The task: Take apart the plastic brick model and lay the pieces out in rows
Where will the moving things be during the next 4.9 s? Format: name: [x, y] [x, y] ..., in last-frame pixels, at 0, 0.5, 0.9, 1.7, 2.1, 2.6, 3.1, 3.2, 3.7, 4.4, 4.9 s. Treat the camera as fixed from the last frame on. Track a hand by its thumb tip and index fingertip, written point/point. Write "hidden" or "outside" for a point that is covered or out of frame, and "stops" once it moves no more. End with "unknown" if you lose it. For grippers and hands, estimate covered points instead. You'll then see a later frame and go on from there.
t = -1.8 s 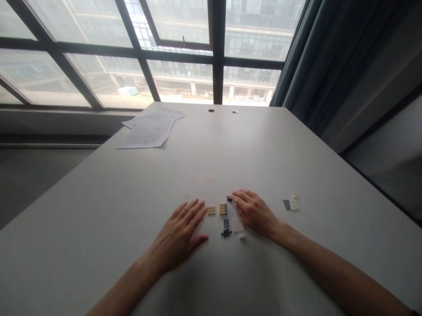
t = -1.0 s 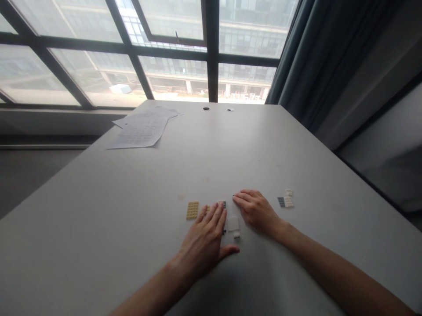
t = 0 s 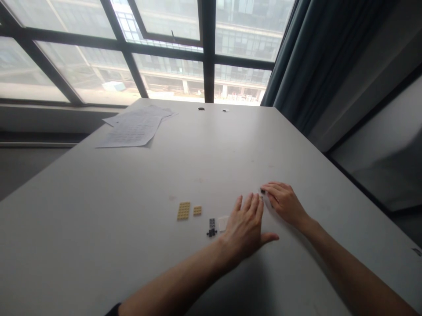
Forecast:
large set of tan bricks: [184, 211] [184, 211] [198, 198] [249, 188] stops
small set of tan bricks: [197, 211] [197, 212] [222, 211] [261, 209] stops
white square plate: [223, 223] [223, 223] [223, 223] [223, 223] [223, 223] [231, 223] [277, 224] [282, 224] stops
left hand: [280, 238]/[263, 200] [186, 260]/[188, 213] [202, 241]/[204, 204] [251, 209]/[249, 184] [203, 281]/[214, 223] [209, 286]/[224, 231] [262, 280]/[266, 228] unknown
right hand: [268, 193]/[261, 189] [202, 230]/[196, 217] [207, 233]/[208, 212] [262, 230]/[258, 215] [229, 259]/[225, 229] [230, 261]/[229, 228] [280, 255]/[275, 228] [286, 254]/[280, 229] [307, 239]/[299, 218] outside/[211, 246] [227, 298]/[215, 240]

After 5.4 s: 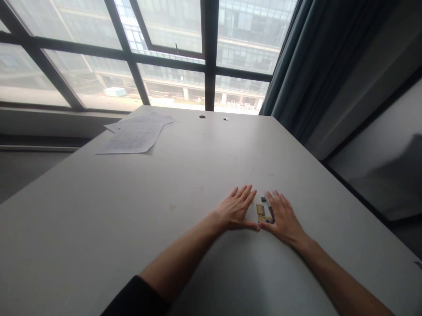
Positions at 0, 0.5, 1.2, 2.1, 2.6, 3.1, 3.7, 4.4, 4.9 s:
pile of mixed plastic bricks: [264, 211] [190, 213] [170, 221] hidden hidden [132, 236] [162, 215] [156, 213] [146, 209]
left hand: [260, 233]/[256, 192] [198, 228]/[194, 198] [171, 231]/[159, 198] unknown
right hand: [258, 222]/[267, 194] [182, 221]/[181, 197] [166, 253]/[168, 206] unknown

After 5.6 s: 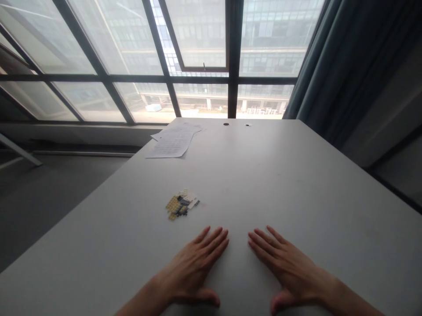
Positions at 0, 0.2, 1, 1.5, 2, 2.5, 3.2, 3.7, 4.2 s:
pile of mixed plastic bricks: [181, 205] [181, 205] [206, 202] [238, 201] [231, 200] stops
long tan brick: hidden hidden hidden hidden hidden hidden [236, 214] [233, 222] [238, 224]
right hand: [272, 314]/[249, 244] [271, 309]/[249, 245] [217, 233]/[222, 202] [241, 216]/[247, 192] [230, 210]/[234, 186] [246, 213]/[243, 200] [241, 215]/[239, 216] [240, 227]/[240, 221] [244, 217]/[244, 224]

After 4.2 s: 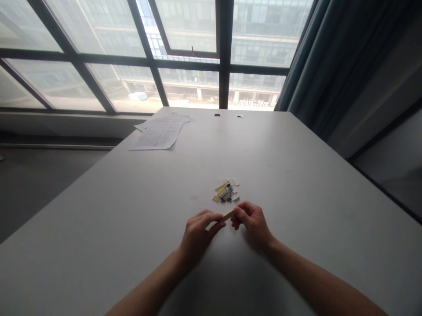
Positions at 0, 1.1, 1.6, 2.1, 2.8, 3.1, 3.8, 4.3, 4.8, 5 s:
long tan brick: [228, 215] [207, 211] [203, 212] [202, 213] [203, 212] [202, 212] hidden hidden hidden hidden
long tan brick: hidden hidden hidden hidden hidden hidden [195, 211] [197, 216] [198, 222] [200, 223]
left hand: [223, 224]/[223, 221] [206, 227]/[211, 222] [204, 223]/[207, 224] [204, 223]/[206, 226] [204, 223]/[206, 226] [203, 223]/[207, 222] [200, 217]/[201, 212] [202, 218]/[202, 214] [206, 219]/[201, 215] [207, 220]/[200, 215]
right hand: [234, 208]/[234, 214] [212, 202]/[212, 201] [214, 191]/[221, 186] [220, 186]/[222, 183] [217, 191]/[220, 186] [218, 190]/[219, 185] [209, 205]/[206, 210] [210, 222]/[213, 217] [211, 234]/[205, 214] [212, 235]/[203, 216]

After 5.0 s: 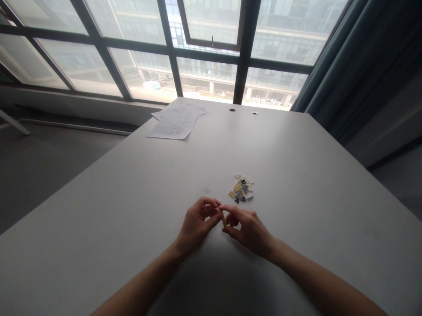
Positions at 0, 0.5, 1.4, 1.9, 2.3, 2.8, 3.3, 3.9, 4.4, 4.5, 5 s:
long tan brick: [224, 218] [220, 210] stops
thin tan brick: hidden hidden hidden hidden [233, 183] [222, 208] [225, 209] stops
left hand: [223, 214]/[216, 209] [214, 215]/[219, 213] [214, 213]/[218, 208] [212, 212]/[217, 210] [213, 211]/[217, 207] [215, 211]/[217, 211] [218, 217]/[221, 217] [221, 224]/[224, 220] [221, 225]/[225, 221] [219, 222]/[223, 217] [218, 223]/[223, 216]
right hand: [226, 229]/[218, 210] [219, 222]/[221, 204] [231, 200]/[232, 189] [239, 181]/[236, 186] [234, 183]/[232, 184] [225, 209]/[223, 209] [229, 210]/[230, 205] [224, 219]/[221, 201] stops

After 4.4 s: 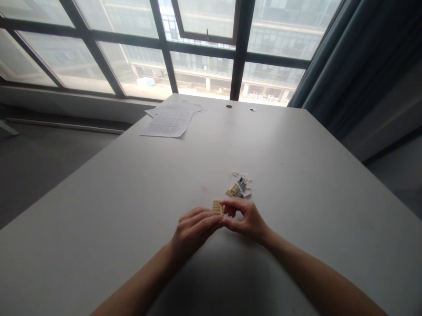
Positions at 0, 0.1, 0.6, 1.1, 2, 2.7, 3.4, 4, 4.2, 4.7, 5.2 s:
wide tan brick: hidden hidden hidden hidden hidden [236, 186] [235, 186] [238, 196] [237, 212] [234, 217] [240, 213]
left hand: [219, 225]/[222, 220] [217, 221]/[220, 216] [216, 223]/[221, 215] [216, 224]/[221, 217] [213, 216]/[218, 211] [214, 219]/[219, 214] [219, 228]/[223, 217] [222, 221]/[225, 209] [231, 221]/[233, 209] [232, 224]/[235, 217] [216, 218]/[217, 196]
right hand: [222, 223]/[219, 204] [223, 220]/[222, 203] [222, 219]/[221, 202] [222, 216]/[221, 203] [237, 189]/[237, 181] [236, 186]/[237, 181] [234, 188]/[237, 181] [241, 194]/[235, 192] [243, 207]/[238, 205] [235, 225]/[240, 211] [242, 218]/[241, 209]

